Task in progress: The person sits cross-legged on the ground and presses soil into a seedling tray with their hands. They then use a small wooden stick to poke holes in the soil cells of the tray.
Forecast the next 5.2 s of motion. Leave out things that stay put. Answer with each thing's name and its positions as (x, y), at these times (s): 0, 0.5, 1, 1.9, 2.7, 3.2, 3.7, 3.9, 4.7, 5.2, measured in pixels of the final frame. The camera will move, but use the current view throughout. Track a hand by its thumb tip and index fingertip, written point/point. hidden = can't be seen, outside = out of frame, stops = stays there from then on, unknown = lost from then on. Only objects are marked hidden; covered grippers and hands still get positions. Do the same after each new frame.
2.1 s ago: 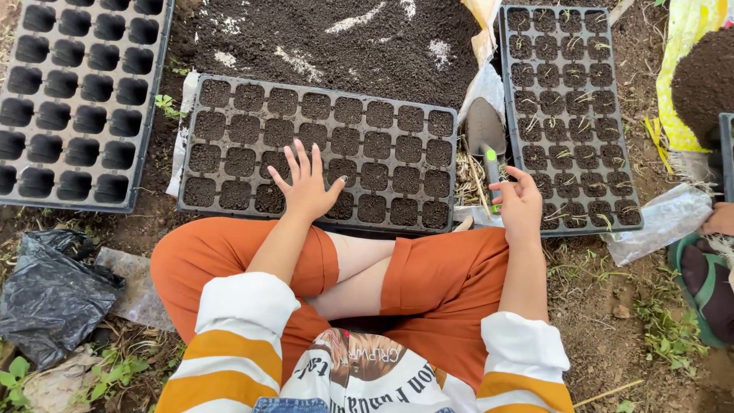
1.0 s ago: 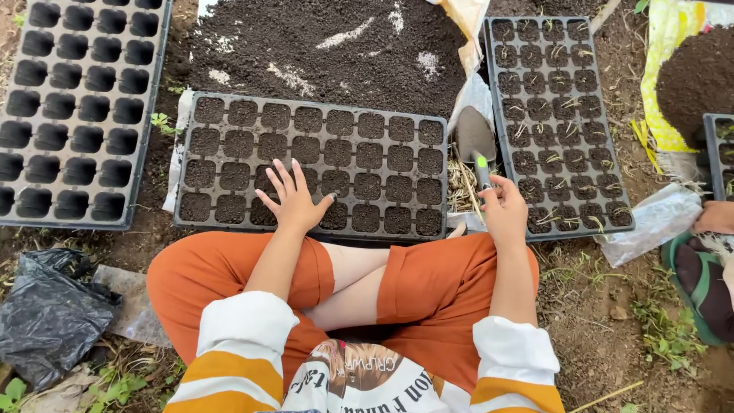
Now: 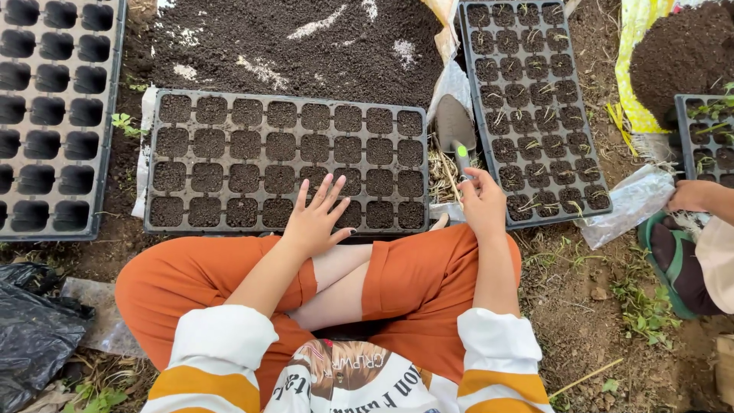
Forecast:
left hand: (354, 231)/(348, 200) (356, 232)/(354, 196) (395, 221)/(383, 188) (418, 222)/(412, 191) (413, 217)/(405, 187) (422, 198)/(410, 169) (425, 165)/(409, 139) (427, 155)/(410, 131) (330, 211)/(336, 197) (281, 201)/(276, 181)
right hand: (466, 184)/(464, 171) (466, 184)/(464, 171) (465, 185)/(462, 172) (458, 185)/(454, 173) (456, 185)/(452, 174) (449, 184)/(446, 172) (448, 183)/(444, 171) (448, 180)/(443, 170) (450, 186)/(446, 172) (419, 196)/(429, 176)

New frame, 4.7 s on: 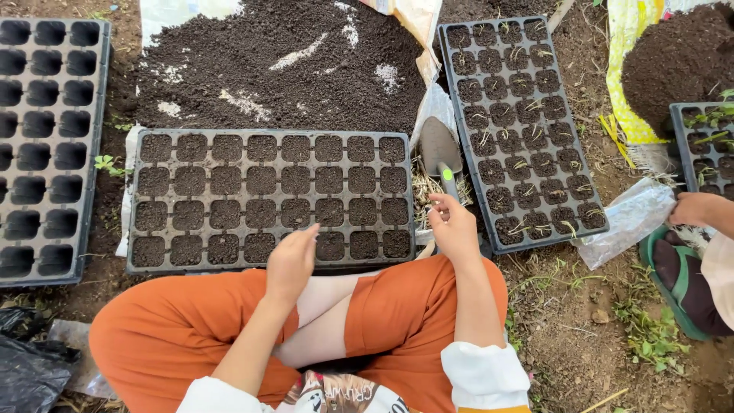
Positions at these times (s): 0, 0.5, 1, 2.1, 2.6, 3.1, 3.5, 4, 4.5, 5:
left hand: (314, 241)/(320, 227) (260, 238)/(255, 217) (262, 242)/(255, 223) (260, 243)/(257, 225) (261, 242)/(260, 229) stops
right hand: (433, 213)/(429, 199) (403, 223)/(414, 202) (339, 229)/(347, 197) (375, 222)/(374, 222) (368, 222)/(369, 221) (377, 209)/(380, 208) (376, 217)/(369, 210) (369, 220)/(366, 214) (369, 218)/(370, 215) (446, 201)/(447, 195)

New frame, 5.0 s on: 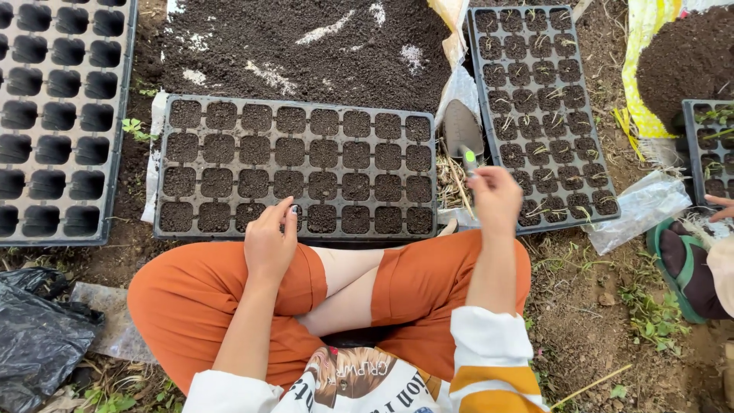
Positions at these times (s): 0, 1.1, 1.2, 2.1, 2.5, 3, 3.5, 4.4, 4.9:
small wooden stick: (460, 188) hidden hidden (585, 297) (630, 318) (686, 312) (545, 270) stops
left hand: (293, 213)/(293, 201) (293, 210)/(292, 199) (292, 210)/(292, 199) (333, 260)/(331, 239) (383, 304)/(386, 282) (395, 270)/(398, 254) (438, 251)/(417, 218) (436, 251)/(410, 215) (414, 246)/(381, 212)
right hand: (472, 180)/(474, 175) (462, 206)/(451, 201) (459, 205)/(457, 207) (595, 364)/(563, 342) (624, 396)/(604, 378) (650, 333)/(644, 325) (533, 289)/(521, 288) (533, 284)/(523, 277) (532, 284)/(522, 278)

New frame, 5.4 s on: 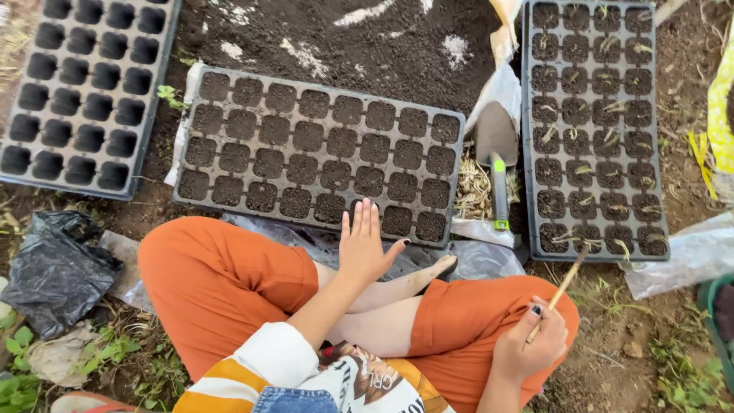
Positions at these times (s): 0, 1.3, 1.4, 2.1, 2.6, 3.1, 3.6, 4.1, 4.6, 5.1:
left hand: (405, 240)/(373, 205) (403, 212)/(381, 177) (413, 216)/(395, 179) (438, 210)/(408, 179) (472, 215)/(451, 174) (470, 198)/(449, 160) (470, 158)/(449, 129) (453, 157)/(434, 124) (449, 147)/(422, 115) (450, 152)/(432, 116)
right hand: (541, 307)/(535, 299) (539, 308)/(528, 300) (539, 309)/(529, 302) (535, 307)/(526, 301) (535, 307)/(525, 300) (532, 306)/(520, 302) stops

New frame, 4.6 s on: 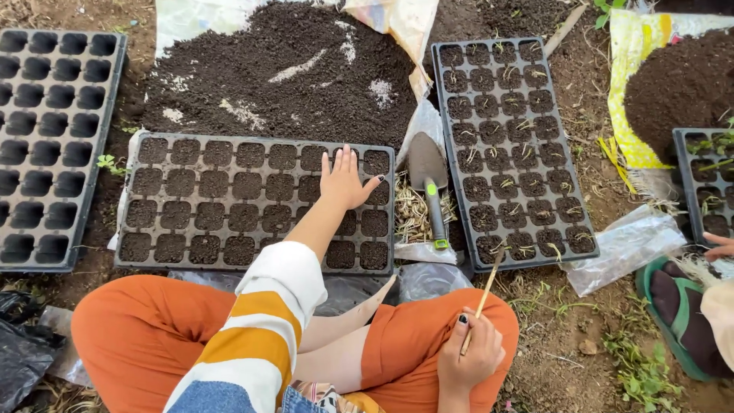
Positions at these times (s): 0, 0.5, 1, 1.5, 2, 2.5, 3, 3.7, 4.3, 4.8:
left hand: (380, 178)/(353, 151) (380, 182)/(361, 151) (405, 254)/(383, 217) (405, 286)/(382, 250) (407, 290)/(389, 248) (400, 276)/(381, 237) (412, 282)/(392, 242) (407, 286)/(394, 246) (412, 290)/(398, 250) (384, 284)/(368, 246)

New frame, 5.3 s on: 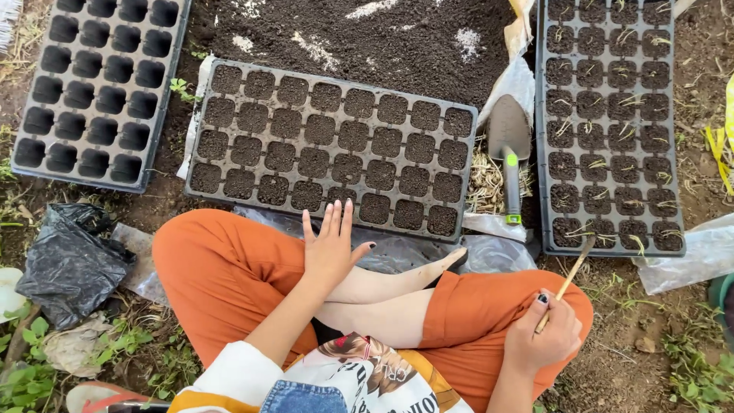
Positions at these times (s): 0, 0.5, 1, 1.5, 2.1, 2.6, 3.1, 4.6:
left hand: (373, 244)/(348, 202) (370, 245)/(346, 202) (354, 231)/(323, 198) (350, 213)/(321, 176) (321, 193)/(291, 159) (295, 196)/(265, 160) (269, 184)/(234, 152) (350, 213)/(343, 171)
right hand: (547, 297)/(544, 291) (548, 300)/(547, 298) (549, 298)/(547, 296) (550, 298)/(548, 296) (553, 297)/(545, 299) (556, 294)/(557, 295) (560, 296)/(557, 298) (555, 298)/(549, 298)

